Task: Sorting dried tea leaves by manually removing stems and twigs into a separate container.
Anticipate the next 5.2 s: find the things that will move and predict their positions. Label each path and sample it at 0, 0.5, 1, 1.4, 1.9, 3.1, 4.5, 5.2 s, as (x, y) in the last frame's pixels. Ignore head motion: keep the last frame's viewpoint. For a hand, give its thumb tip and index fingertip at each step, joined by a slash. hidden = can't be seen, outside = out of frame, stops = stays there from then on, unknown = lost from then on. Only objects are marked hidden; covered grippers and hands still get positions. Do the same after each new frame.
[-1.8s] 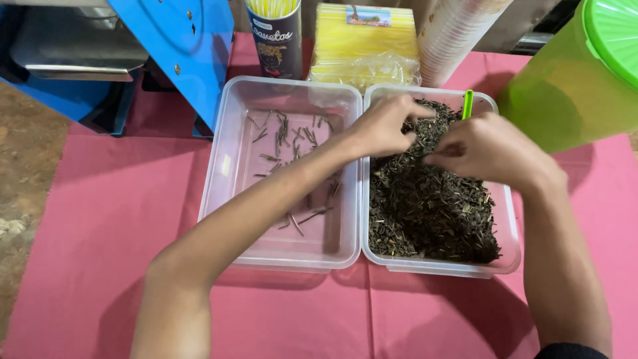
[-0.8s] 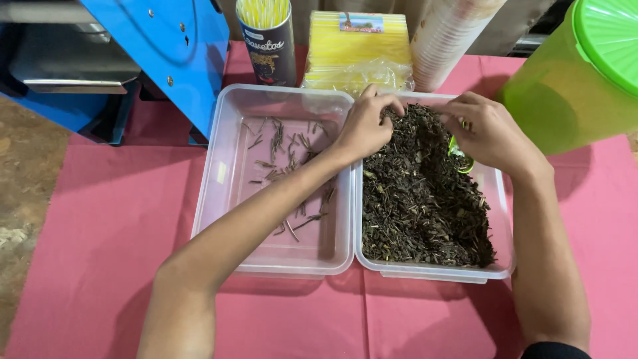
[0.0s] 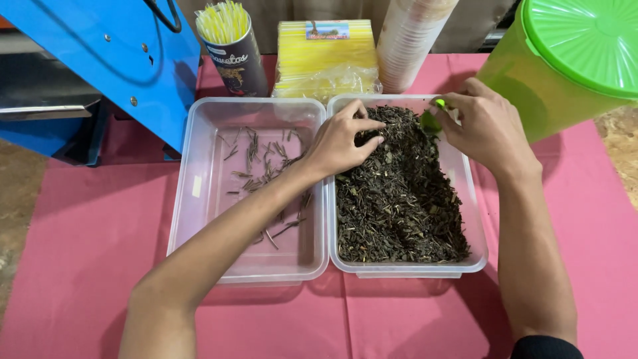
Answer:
green plastic scoop: (433, 116) (423, 125) (408, 127) (402, 125) (429, 149) (410, 172) (403, 146) (438, 141)
left hand: (383, 140)/(385, 125) (388, 160)/(394, 142) (390, 154)/(393, 141) (389, 147)/(389, 144) (379, 127)/(377, 128) (384, 134)/(395, 113) (367, 116)/(374, 118) (374, 127)/(373, 129)
right hand: (430, 110)/(440, 105) (422, 120)/(435, 125) (408, 128)/(425, 135) (406, 130)/(421, 136) (432, 143)/(449, 153) (401, 162)/(418, 172) (412, 141)/(409, 150) (451, 137)/(456, 147)

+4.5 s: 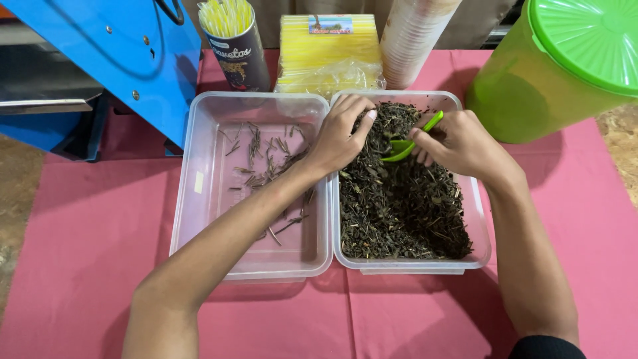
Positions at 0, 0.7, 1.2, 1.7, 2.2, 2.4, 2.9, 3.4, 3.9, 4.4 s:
green plastic scoop: (409, 143) (443, 138) (436, 134) (419, 137) (419, 136) (436, 132) (438, 127) (442, 120) (448, 105) (448, 105)
left hand: (370, 112)/(378, 114) (377, 123)/(376, 126) (384, 147)/(385, 143) (379, 150)/(388, 141) (381, 145)/(385, 140) (385, 143)/(385, 135) (386, 142)/(384, 134) (385, 139)/(389, 131) (384, 135)/(393, 126) (383, 136)/(386, 131)
right hand: (416, 137)/(413, 147) (456, 133)/(460, 144) (441, 122)/(460, 146) (422, 136)/(416, 136) (427, 131)/(419, 133) (449, 117)/(452, 130) (437, 118)/(440, 120) (459, 85)/(460, 77) (399, 142)/(396, 135) (400, 133)/(394, 115)

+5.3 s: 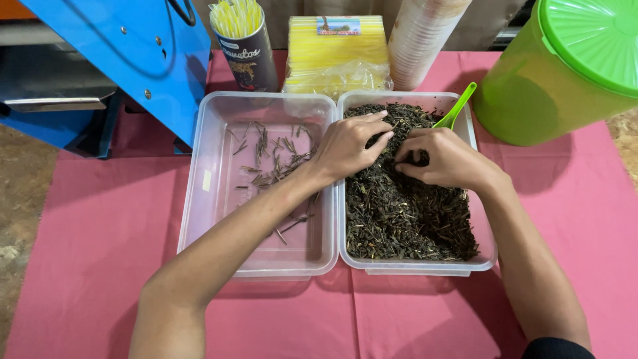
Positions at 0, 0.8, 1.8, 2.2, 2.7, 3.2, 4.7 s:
right hand: (400, 171)/(398, 163) (411, 145)/(404, 131) (411, 132)/(408, 120) (405, 139)/(401, 132) (402, 140)/(397, 136) (406, 136)/(400, 130) (408, 135)/(404, 125)

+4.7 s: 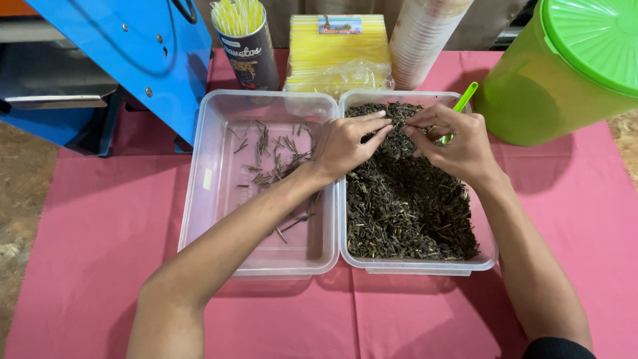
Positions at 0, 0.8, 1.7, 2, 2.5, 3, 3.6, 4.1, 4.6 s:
left hand: (388, 127)/(393, 124) (386, 136)/(396, 134) (390, 140)/(398, 139) (389, 138)/(397, 132) (388, 137)/(396, 132) (389, 135)/(399, 133) (390, 134)/(399, 132) (389, 136)/(398, 135) (387, 136)/(397, 137)

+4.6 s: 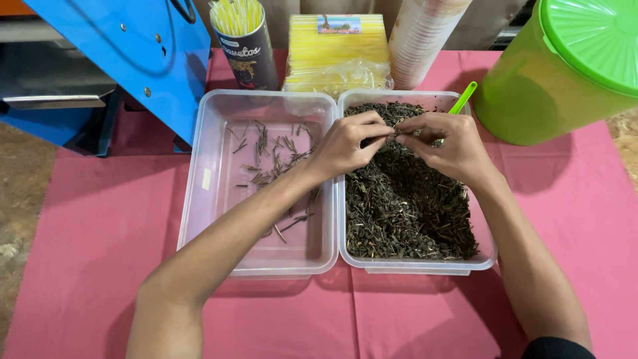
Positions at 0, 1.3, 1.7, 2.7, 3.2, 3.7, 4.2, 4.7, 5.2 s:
green plastic scoop: (456, 108) (447, 122) (451, 116) (459, 122) (451, 112) (442, 109) (424, 114) (452, 123) (448, 119)
left hand: (386, 136)/(396, 136) (391, 143)/(398, 136) (391, 141)/(396, 133) (389, 140)/(393, 130) (388, 139)/(391, 131) (387, 137)/(395, 133) (381, 118)/(384, 109) (387, 127)/(388, 118) (385, 124)/(387, 114)
right hand: (402, 139)/(397, 128) (449, 104)/(460, 105) (448, 117)/(474, 87) (459, 107)/(463, 71) (459, 99)/(459, 94) (446, 108)/(435, 100) (428, 119)/(420, 113) (461, 108)/(462, 83) (449, 110)/(463, 68)

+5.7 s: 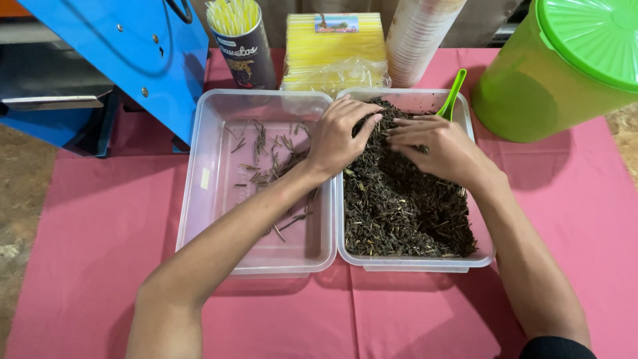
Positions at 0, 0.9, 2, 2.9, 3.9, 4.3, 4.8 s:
left hand: (379, 118)/(383, 110) (382, 122)/(386, 115) (387, 130)/(392, 125) (384, 133)/(390, 129) (386, 137)/(388, 135) (384, 131)/(389, 126) (388, 140)/(388, 136)
right hand: (395, 151)/(388, 143) (418, 122)/(410, 114) (410, 135)/(401, 125) (399, 140)/(395, 132) (410, 133)/(416, 133) (410, 140)/(415, 133) (401, 144)/(396, 143)

